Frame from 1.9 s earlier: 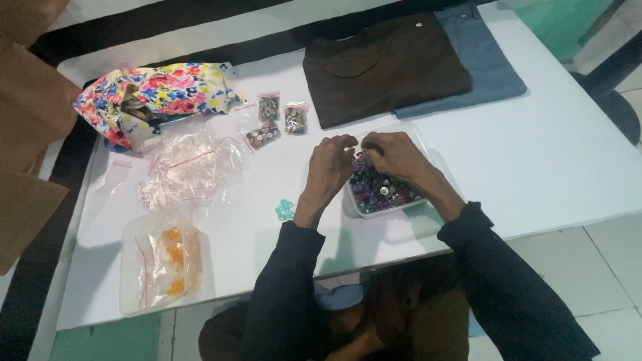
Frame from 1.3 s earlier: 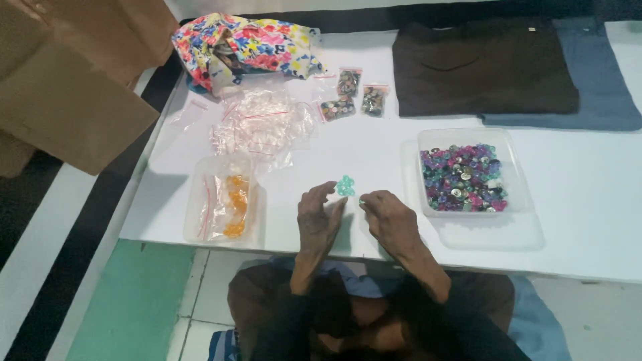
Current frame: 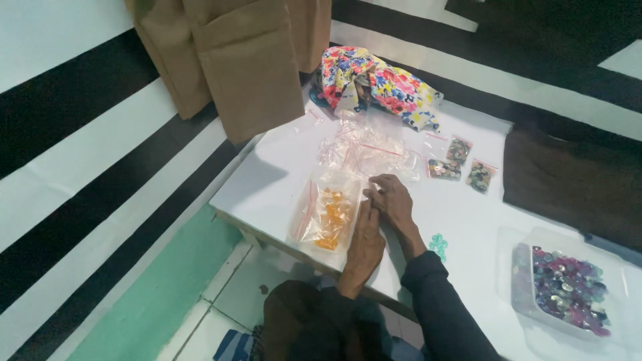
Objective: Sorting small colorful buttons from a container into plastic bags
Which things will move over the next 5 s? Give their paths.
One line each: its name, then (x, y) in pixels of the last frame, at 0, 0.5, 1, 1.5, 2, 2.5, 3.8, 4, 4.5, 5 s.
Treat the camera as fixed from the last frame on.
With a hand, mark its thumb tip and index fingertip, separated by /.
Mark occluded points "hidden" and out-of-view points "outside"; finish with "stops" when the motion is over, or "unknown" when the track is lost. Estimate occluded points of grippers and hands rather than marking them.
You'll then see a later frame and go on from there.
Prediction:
small clear zip bag: hidden hidden hidden (387, 190) (388, 194) (442, 260) (452, 283) (451, 284) (468, 322) (452, 332)
left hand: (377, 230)/(376, 209) (379, 228)/(374, 206) (374, 228)/(380, 211) (386, 224)/(384, 205) (391, 225)/(391, 204) (424, 257)/(423, 248) (440, 286)/(448, 279) (437, 285)/(446, 276) (468, 313)/(474, 288) (447, 336)/(454, 323)
right hand: (365, 188)/(369, 179) (383, 177)/(382, 170) (404, 170)/(399, 172) (400, 176)/(395, 178) (409, 175)/(401, 176) (467, 256)/(465, 270) (444, 307)/(452, 287) (451, 310)/(447, 289) (480, 325)/(467, 312) (472, 351)/(460, 323)

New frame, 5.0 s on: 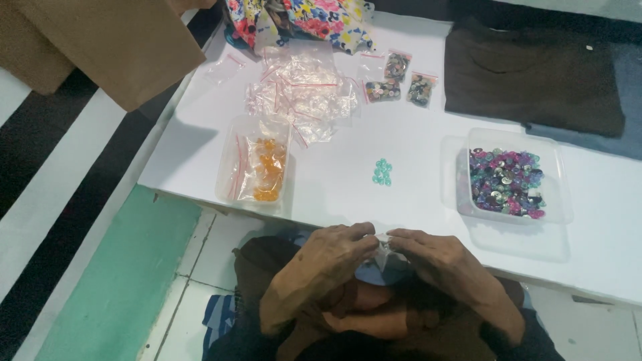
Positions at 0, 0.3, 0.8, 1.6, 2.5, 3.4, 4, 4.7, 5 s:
small clear zip bag: (382, 250) (360, 235) (356, 221) (366, 210) (350, 193) (362, 193) (360, 188) (366, 191) (364, 186)
bunch of teal buttons: (382, 171) (382, 171) (382, 169) (381, 167) (381, 161) (368, 171) (383, 164) (372, 173) (363, 192)
left hand: (374, 254)/(381, 241) (349, 237)/(350, 230) (346, 225)/(350, 214) (361, 193)/(364, 186) (339, 190)/(343, 180) (353, 183)/(356, 173) (350, 187)/(351, 177) (358, 185)/(359, 175) (351, 187)/(356, 175)
right hand: (407, 261)/(390, 240) (396, 213)/(392, 196) (386, 182)/(386, 178) (377, 188)/(370, 177) (373, 176)/(373, 171) (366, 172)/(366, 162) (387, 171)/(390, 163) (373, 171)/(372, 159) (387, 159)/(390, 149)

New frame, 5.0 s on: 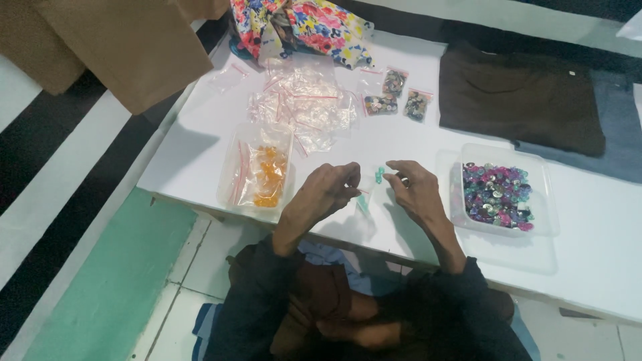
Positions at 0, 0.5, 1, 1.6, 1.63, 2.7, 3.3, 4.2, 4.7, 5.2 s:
small clear zip bag: (363, 198) (359, 192) (363, 194) (373, 200) (374, 201) (365, 206) (356, 199) (284, 171) (287, 167) (260, 145)
bunch of teal buttons: (362, 203) (358, 199) (362, 204) (374, 208) (374, 209) (367, 216) (356, 209) (283, 179) (284, 174) hidden
left hand: (351, 198)/(356, 186) (348, 191)/(350, 181) (357, 191)/(360, 180) (367, 196)/(365, 188) (368, 197)/(366, 182) (366, 199)/(360, 188) (352, 192)/(353, 185) (276, 162)/(277, 151) (282, 167)/(274, 155) (251, 140)/(256, 133)
right hand: (386, 172)/(389, 162) (381, 177)/(383, 170) (365, 180)/(361, 170) (379, 198)/(378, 166) (380, 199)/(377, 168) (377, 190)/(368, 187) (363, 191)/(359, 176) (287, 170)/(288, 155) (294, 154)/(303, 148) (269, 166)/(267, 153)

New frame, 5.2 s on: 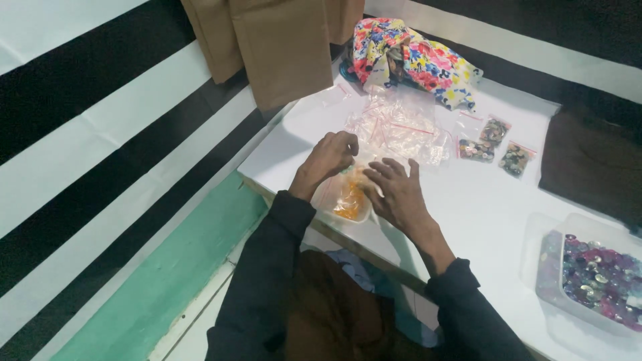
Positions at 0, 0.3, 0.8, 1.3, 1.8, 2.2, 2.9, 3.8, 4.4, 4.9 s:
small clear zip bag: (356, 164) (356, 166) (355, 168) (354, 170) (358, 171) (375, 172) stops
bunch of teal buttons: hidden hidden hidden (352, 169) (358, 170) (374, 173) stops
left hand: (350, 158)/(356, 153) (344, 163)/(355, 159) (342, 167)/(343, 169) (346, 157)/(354, 155) (354, 161)/(360, 159) (405, 162)/(411, 156) (619, 284)/(638, 290) (597, 255)/(610, 252) (615, 268)/(627, 258) (619, 258)/(637, 253)
right hand: (363, 186)/(364, 173) (357, 188)/(361, 183) (358, 186)/(362, 185) (361, 186)/(366, 182) (363, 189)/(371, 182) (408, 207)/(414, 192) outside outside (620, 295)/(618, 294) outside

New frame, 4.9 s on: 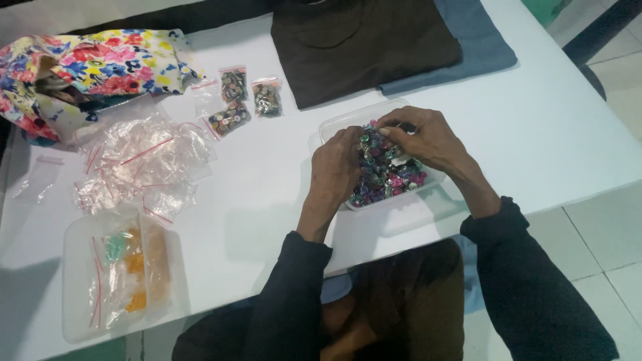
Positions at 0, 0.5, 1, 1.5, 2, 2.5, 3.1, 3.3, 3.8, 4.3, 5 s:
left hand: (356, 147)/(364, 131) (355, 151)/(360, 139) (360, 145)/(365, 138) (357, 153)/(360, 143) (364, 151)/(368, 144) (369, 149)/(370, 141) (367, 150)/(367, 137) (365, 150)/(366, 138) (362, 150)/(366, 142) (374, 156)/(376, 145) (341, 172)/(342, 162)
right hand: (387, 129)/(379, 124) (369, 148)/(371, 139) (372, 141)/(361, 140) (379, 151)/(375, 141) (372, 141)/(370, 157) (374, 125)/(370, 145) (382, 144)/(377, 136) (392, 154)/(384, 152) (376, 161)/(376, 155) (378, 142)/(368, 145) (341, 166)/(336, 152)

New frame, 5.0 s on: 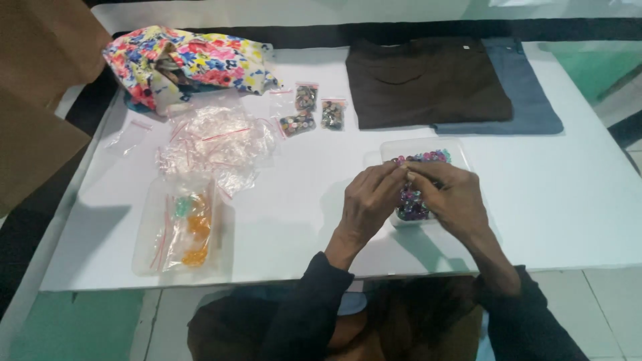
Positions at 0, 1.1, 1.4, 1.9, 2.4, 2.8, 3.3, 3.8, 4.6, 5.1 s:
left hand: (405, 180)/(408, 171) (311, 211)/(317, 202) (313, 209)/(313, 193) (406, 183)/(415, 171) (424, 172)/(430, 160) (420, 163)/(429, 158) (416, 164)/(419, 157) (412, 162)/(415, 154) (408, 162)/(410, 158) (416, 168)/(420, 160)
right hand: (405, 175)/(403, 163) (322, 210)/(320, 195) (323, 211)/(324, 188) (421, 175)/(416, 164) (426, 167)/(425, 161) (431, 157)/(423, 154) (438, 189)/(424, 192) (433, 170)/(431, 170) (429, 165)/(417, 161) (427, 159)/(418, 157)

